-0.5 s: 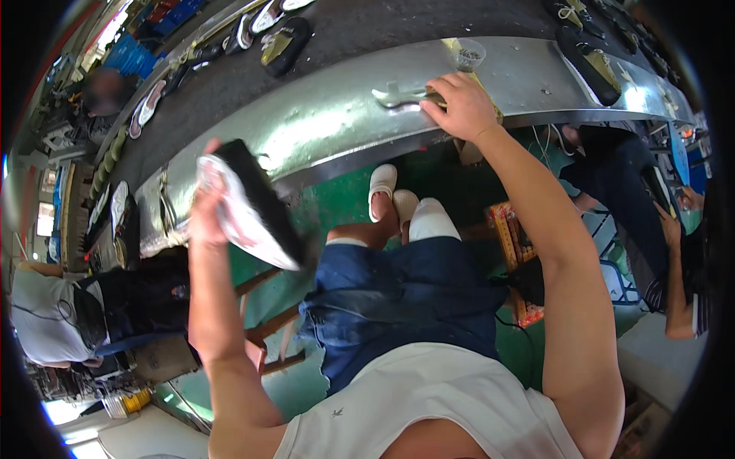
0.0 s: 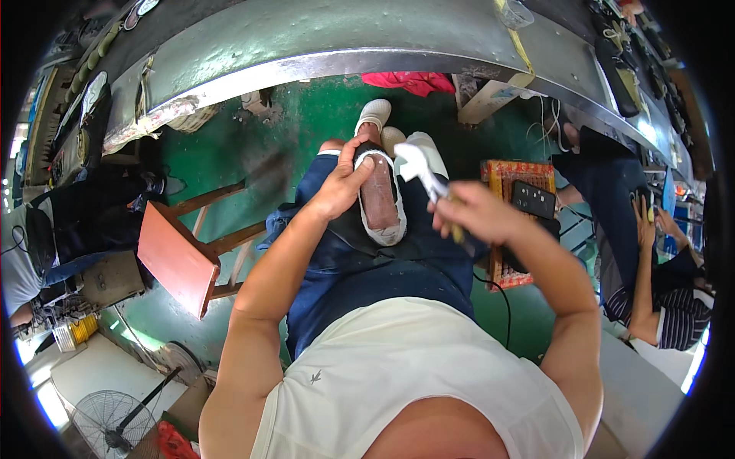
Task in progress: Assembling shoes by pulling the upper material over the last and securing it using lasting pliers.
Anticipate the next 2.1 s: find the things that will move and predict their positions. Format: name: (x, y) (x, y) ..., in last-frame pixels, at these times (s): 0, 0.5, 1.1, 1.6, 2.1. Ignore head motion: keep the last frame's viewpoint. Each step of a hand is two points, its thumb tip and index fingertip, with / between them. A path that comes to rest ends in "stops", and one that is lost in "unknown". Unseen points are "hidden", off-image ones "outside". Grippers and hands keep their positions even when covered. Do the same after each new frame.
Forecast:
black shoe upper on a last: (379, 195) (387, 193) (403, 205) (408, 245) (407, 219)
metal lasting pliers: (434, 189) (423, 187) (458, 178) (434, 194) (424, 189)
left hand: (371, 158)/(370, 137) (385, 154)/(387, 136) (399, 223)/(396, 162) (398, 268)/(402, 205) (400, 250)/(399, 183)
right hand: (437, 205)/(434, 206) (419, 195)/(422, 208) (439, 210)/(434, 196) (417, 219)/(415, 207) (413, 249)/(417, 192)

